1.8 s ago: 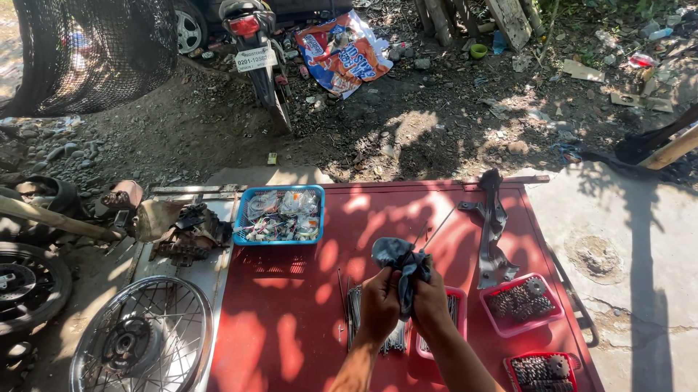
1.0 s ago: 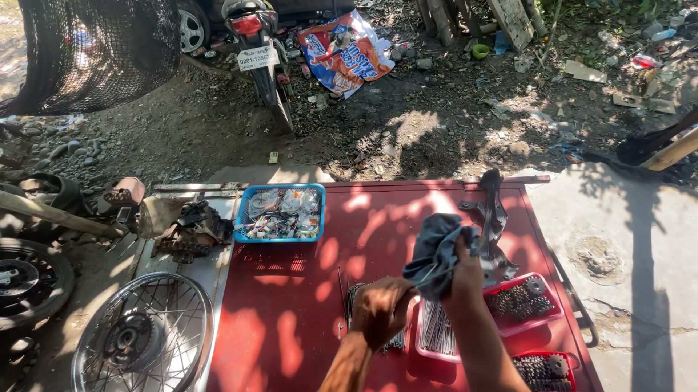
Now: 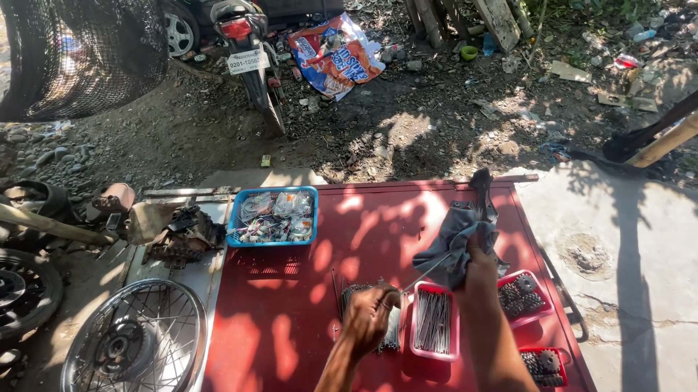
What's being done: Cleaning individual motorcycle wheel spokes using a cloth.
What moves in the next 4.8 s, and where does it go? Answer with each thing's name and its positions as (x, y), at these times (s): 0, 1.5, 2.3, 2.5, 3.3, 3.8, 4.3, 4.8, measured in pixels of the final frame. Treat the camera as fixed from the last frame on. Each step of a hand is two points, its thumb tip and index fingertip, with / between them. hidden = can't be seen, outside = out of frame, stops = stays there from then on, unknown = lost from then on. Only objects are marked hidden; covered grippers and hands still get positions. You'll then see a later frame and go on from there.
blue-grey cleaning cloth: (456, 244) (442, 257) (436, 260) (435, 262) (391, 292) (395, 294) (387, 299) (409, 302)
pair of metal spokes: (423, 275) (397, 272) (395, 287) (396, 288) (346, 253) (338, 271) (398, 284) (380, 314)
left hand: (396, 293)/(399, 306) (394, 289)/(395, 303) (389, 296)/(394, 296) (395, 306)/(387, 298) (382, 283)/(383, 276) (365, 276)/(374, 273) (383, 293)/(389, 285) (396, 309)/(402, 299)
right hand: (477, 235)/(464, 230) (465, 245)/(453, 246) (460, 247)/(448, 248) (458, 249)/(444, 249) (382, 288)/(379, 278) (404, 276)/(394, 277) (382, 288)/(386, 280) (419, 275)/(410, 272)

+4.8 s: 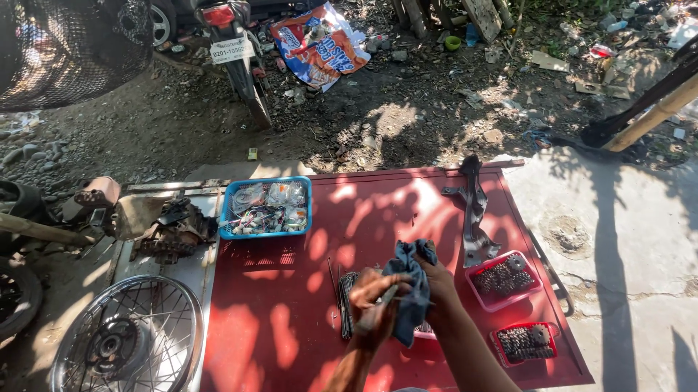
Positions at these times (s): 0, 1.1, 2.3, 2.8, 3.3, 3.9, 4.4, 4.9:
blue-grey cleaning cloth: (410, 283) (429, 303) (448, 291) (429, 319) (423, 319) (438, 287) (459, 251) (455, 253)
pair of metal spokes: (386, 296) (386, 257) (415, 268) (412, 281) hidden hidden hidden hidden
single metal spoke: hidden hidden hidden hidden (392, 290) (438, 262) (468, 234) (465, 232)
left hand: (407, 288)/(411, 279) (407, 264)/(406, 273) (418, 276)/(423, 290) (424, 291)/(422, 299) (399, 303)/(408, 314) (426, 285)/(428, 284) (424, 270)/(437, 277) (424, 267)/(424, 260)
right hand: (419, 257)/(409, 254) (414, 299)/(406, 276) (434, 262)/(438, 276) (417, 306)/(426, 312) (413, 297)/(417, 304) (434, 263)/(434, 272) (478, 229)/(472, 227) (477, 227)/(469, 225)

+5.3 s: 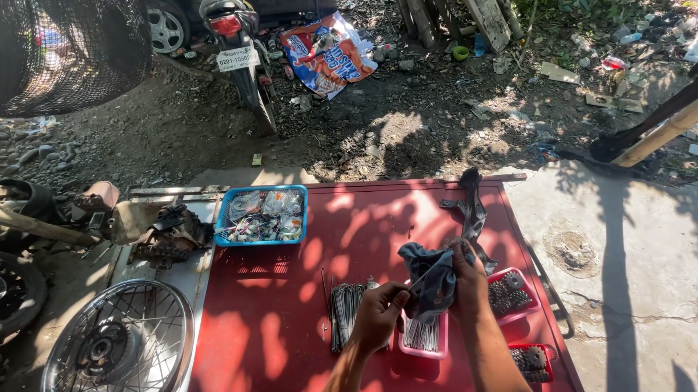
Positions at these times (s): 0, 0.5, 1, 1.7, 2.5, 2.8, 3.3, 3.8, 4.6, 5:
blue-grey cleaning cloth: (431, 278) (392, 276) (446, 260) (439, 268) (462, 257) (418, 271) (438, 269) (488, 248) (433, 263) (425, 267)
single metal spoke: (428, 272) (412, 238) (427, 285) (423, 286) (435, 287) (409, 277) (418, 294) (426, 281) (410, 297) (410, 305)
left hand: (409, 296)/(416, 298) (398, 285)/(399, 275) (415, 299)/(421, 291) (414, 300)/(425, 292) (420, 311)/(410, 315) (413, 294)/(414, 282) (410, 310)/(399, 315) (383, 304)/(381, 308) (411, 311)/(408, 294) (414, 311)/(418, 308)
right hand: (459, 246)/(449, 245) (403, 275)/(393, 280) (438, 256)/(426, 255) (443, 268)/(442, 248) (443, 265)/(440, 250) (427, 276)/(423, 263) (461, 271)/(455, 261) (520, 263)/(510, 254) (445, 265)/(441, 257) (434, 266)/(432, 255)

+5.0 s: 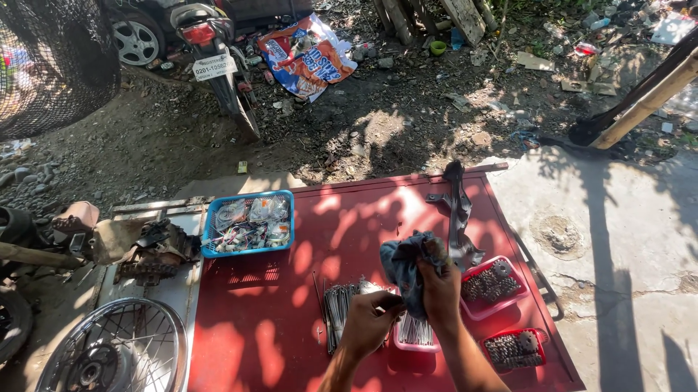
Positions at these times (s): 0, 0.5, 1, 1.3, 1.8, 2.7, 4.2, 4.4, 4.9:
blue-grey cleaning cloth: (412, 265) (412, 267) (392, 283) (360, 305) (333, 305) (360, 318) (399, 297) (401, 298) (392, 308)
single metal spoke: (399, 303) (399, 297) (347, 271) (319, 284) (299, 315) (292, 299) (370, 311) (371, 311) (341, 295)
left hand: (403, 308)/(407, 305) (399, 304)/(401, 294) (356, 281)/(361, 274) (331, 292)/(345, 291) (306, 313)/(313, 307) (289, 293)/(308, 295) (381, 304)/(385, 296) (383, 303)/(387, 296) (360, 294)/(363, 289)
right hand: (421, 263)/(418, 252) (417, 262)/(415, 250) (407, 292)/(397, 265) (359, 314)/(361, 302) (339, 306)/(347, 286) (354, 305)/(348, 297) (402, 285)/(393, 286) (404, 284)/(395, 287) (396, 294)/(385, 297)

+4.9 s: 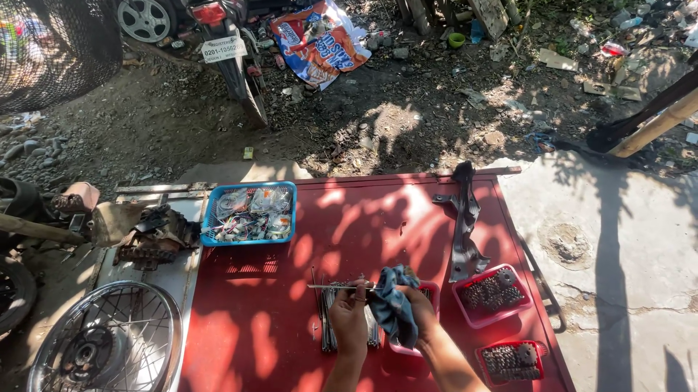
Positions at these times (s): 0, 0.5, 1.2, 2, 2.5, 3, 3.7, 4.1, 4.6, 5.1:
blue-grey cleaning cloth: (395, 303) (391, 315) (393, 351) (415, 364) (382, 360) (361, 362) (362, 365) (363, 369) (383, 359) (389, 338)
single metal spoke: (344, 286) (364, 286) (383, 318) (406, 332) hidden hidden hidden hidden hidden hidden
small bunch of metal spokes: hidden hidden hidden hidden hidden hidden hidden (346, 336) (336, 303) (340, 289)
left hand: (363, 288)/(366, 283) (362, 294)/(366, 292) (385, 310)/(390, 304) (410, 331)/(404, 332) (371, 348)/(373, 348) (348, 354)/(349, 349) (353, 346)/(355, 348) (352, 347)/(353, 356) (359, 324)/(359, 329) (339, 311)/(348, 316)
right hand: (399, 289)/(388, 291) (403, 294)/(389, 298) (387, 330)/(386, 330) (408, 335)/(410, 344) (375, 342)/(377, 341) (354, 349)/(355, 343) (356, 347)/(354, 345) (355, 357)/(353, 359) (389, 334)/(385, 337) (376, 318)/(383, 329)

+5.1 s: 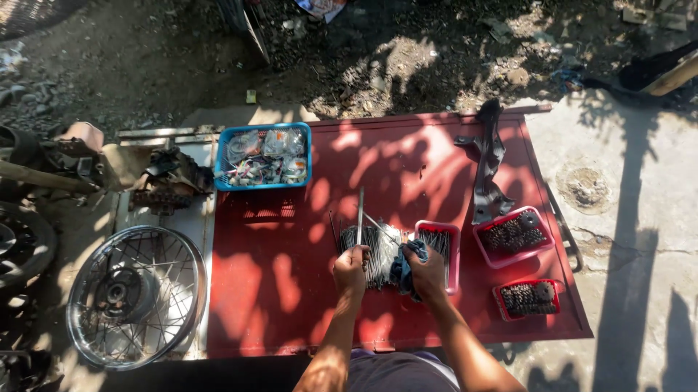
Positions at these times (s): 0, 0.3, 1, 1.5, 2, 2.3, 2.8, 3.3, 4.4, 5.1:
blue-grey cleaning cloth: (410, 267) (410, 260) (416, 256) (406, 285) (423, 237) (427, 237) (432, 248) (404, 282) (411, 267) (412, 241)
small bunch of metal spokes: (361, 223) (349, 205) (381, 214) (341, 193) (387, 220) (394, 216) (383, 211) (369, 199) (373, 191) (385, 197)
left hand: (360, 244)/(368, 249) (350, 236)/(359, 246) (365, 238)/(371, 245) (331, 219)/(340, 221) (370, 237)/(381, 249) (378, 239)/(390, 248) (368, 237)/(378, 248) (354, 218)/(364, 224) (347, 210)/(359, 227) (362, 225)/(370, 233)
right hand: (397, 249)/(404, 260) (395, 244)/(405, 257) (430, 218)/(417, 235) (386, 253)/(394, 269) (427, 220)/(426, 235) (446, 212)/(438, 225) (438, 216)/(428, 227) (386, 254)/(396, 270) (412, 231)/(403, 246) (412, 234)/(416, 240)

